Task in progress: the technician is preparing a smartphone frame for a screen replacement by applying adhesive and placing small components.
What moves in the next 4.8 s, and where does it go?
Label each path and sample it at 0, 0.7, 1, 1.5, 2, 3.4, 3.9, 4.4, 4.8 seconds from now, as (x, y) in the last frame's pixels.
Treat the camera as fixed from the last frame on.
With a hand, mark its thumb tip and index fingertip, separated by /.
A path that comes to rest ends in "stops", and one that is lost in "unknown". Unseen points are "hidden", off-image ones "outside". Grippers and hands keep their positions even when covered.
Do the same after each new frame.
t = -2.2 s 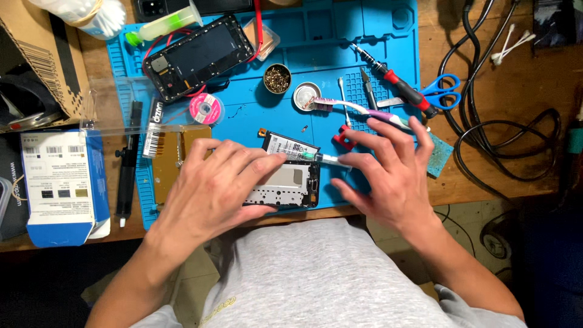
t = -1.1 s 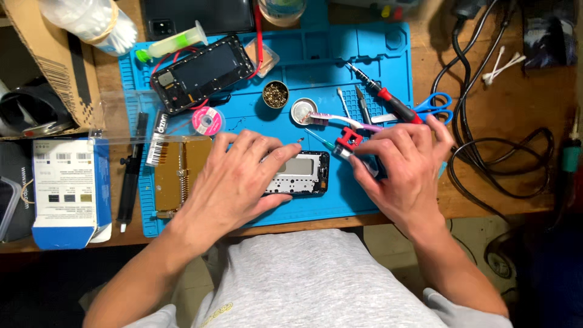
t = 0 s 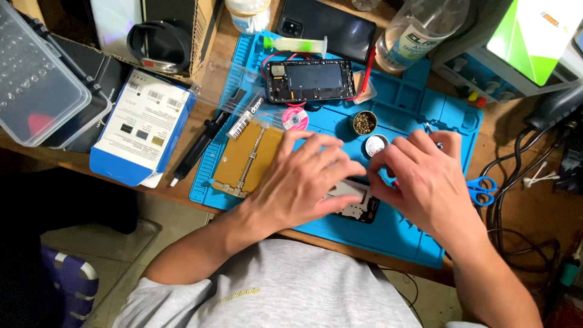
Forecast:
small syringe with green needle hub: hidden hidden hidden hidden (403, 193) (361, 210) stops
tiny phone component: hidden (372, 197) (367, 193) (367, 193) (352, 174) (341, 160) (348, 163) (347, 170) (346, 172)
left hand: (362, 199)/(360, 171) (365, 188)/(358, 193) (366, 184)/(356, 189) (366, 189)/(360, 191) (348, 174)/(341, 178) (340, 162)/(332, 161) (347, 163)/(340, 161) (344, 170)/(343, 166) (342, 169)/(341, 169)
right hand: (370, 169)/(379, 170) (368, 191)/(381, 194) (371, 194)/(373, 200) (371, 192)/(372, 196) (397, 186)/(413, 185) (358, 217)/(362, 201) (358, 216)/(365, 200) (351, 215)/(362, 197) (350, 211)/(360, 194)

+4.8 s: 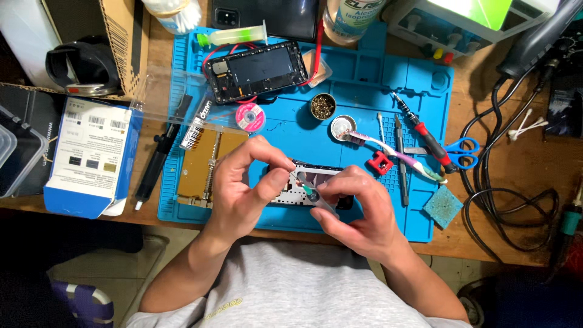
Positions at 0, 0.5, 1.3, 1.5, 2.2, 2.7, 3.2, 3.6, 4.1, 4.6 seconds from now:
small syringe with green needle hub: (321, 202) (323, 194) (325, 191) (326, 190) (324, 190) (324, 189) (320, 192) (322, 190) stops
tiny phone component: (293, 171) (302, 170) (311, 159) (312, 157) (310, 159) (311, 160) (309, 161) (307, 163) (311, 161) (310, 158)
left hand: (287, 170)/(290, 168) (301, 183)/(308, 160) (278, 183)/(298, 150) (266, 165)/(269, 180) (251, 168)/(271, 168) (257, 173)/(291, 155) (255, 170)/(312, 163) (256, 170)/(305, 147) (253, 174)/(302, 146) (271, 186)/(296, 179)
right hand: (314, 207)/(319, 189) (316, 200)/(324, 178) (318, 197)/(329, 175) (319, 196)/(331, 175) (317, 196)/(329, 175) (320, 196)/(329, 176) (318, 199)/(324, 180) (320, 196)/(328, 179) (322, 194)/(330, 176) (321, 192)/(331, 173)

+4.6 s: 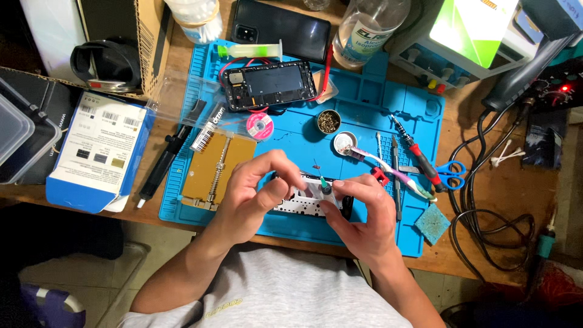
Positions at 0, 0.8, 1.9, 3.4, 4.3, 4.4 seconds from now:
tiny phone component: (316, 167) (316, 167) (319, 164) (315, 164) (319, 164) (326, 160)
left hand: (286, 186)/(304, 184) (284, 184)/(307, 162) (281, 181)/(305, 160) (292, 180)/(301, 150) (293, 181)/(310, 144) (267, 168)/(282, 182)

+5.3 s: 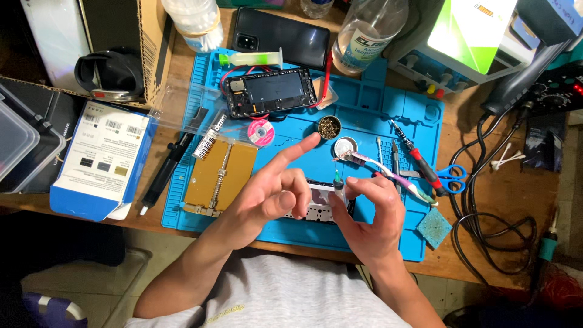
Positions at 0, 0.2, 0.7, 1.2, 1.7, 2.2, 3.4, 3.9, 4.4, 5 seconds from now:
small syringe with green needle hub: (340, 190) (342, 190) (332, 195) (329, 195) (328, 196) (324, 198) (332, 191) (340, 186) (340, 186) (335, 189)
tiny phone component: (336, 161) (341, 162) (328, 168) (325, 171) hidden hidden (326, 163) hidden hidden (332, 164)
left hand: (292, 205)/(318, 142) (255, 204)/(286, 203) (302, 200)/(325, 157) (290, 192)/(317, 158) (293, 192)/(289, 171) (300, 197)/(324, 166) (299, 198)/(316, 158) (309, 215)/(311, 132) (316, 223)/(320, 142) (313, 205)/(314, 161)
right hand: (332, 195)/(350, 178) (333, 194)/(350, 177) (326, 199)/(341, 181) (325, 201)/(340, 181) (325, 201)/(337, 184) (321, 204)/(333, 184) (326, 195)/(341, 179) (335, 187)/(352, 177) (332, 190)/(350, 172) (327, 196)/(345, 176)

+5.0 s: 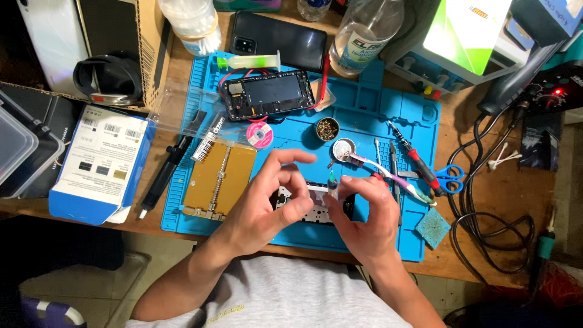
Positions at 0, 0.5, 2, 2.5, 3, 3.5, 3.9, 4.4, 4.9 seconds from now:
small syringe with green needle hub: (333, 190) (338, 188) (319, 206) (320, 207) (323, 204) (328, 199) stops
tiny phone component: (331, 165) hidden (314, 195) (315, 192) (314, 191) (304, 189) (301, 186) (305, 188) (307, 189)
left hand: (312, 206)/(313, 162) (310, 218)/(324, 154) (309, 197)/(311, 193) (310, 194)/(310, 190) (308, 195)/(308, 189) (298, 194)/(298, 184) (296, 192)/(296, 184) (299, 192)/(297, 186) (299, 194)/(300, 187)
right hand: (326, 197)/(343, 177) (331, 191)/(349, 174) (315, 214)/(327, 198) (316, 213)/(322, 198) (325, 208)/(326, 194) (330, 203)/(329, 190) stops

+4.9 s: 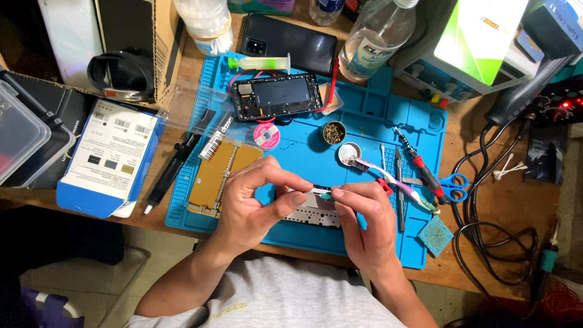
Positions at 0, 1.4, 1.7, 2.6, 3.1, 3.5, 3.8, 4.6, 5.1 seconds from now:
small syringe with green needle hub: (336, 201) (335, 211) (335, 212) (334, 214) (351, 209) (360, 213) (355, 213) (342, 222) (343, 222)
tiny phone component: (313, 190) (308, 180) (308, 180) (313, 185) (298, 151) (305, 155) (309, 158) (322, 168) (322, 168)
left hand: (305, 195)/(307, 189) (303, 181)/(299, 180) (304, 180)/(301, 180) (312, 186)/(306, 184) (305, 175)/(294, 183) (294, 155)/(285, 152) (279, 138)/(283, 157) (316, 169)/(313, 170) (316, 169)/(312, 171)
right hand: (338, 204)/(338, 193) (328, 212)/(333, 203) (327, 213)/(332, 204) (326, 215)/(333, 206) (349, 213)/(361, 201) (358, 219)/(370, 206) (352, 219)/(365, 207) (340, 230)/(339, 207) (338, 229)/(340, 207)

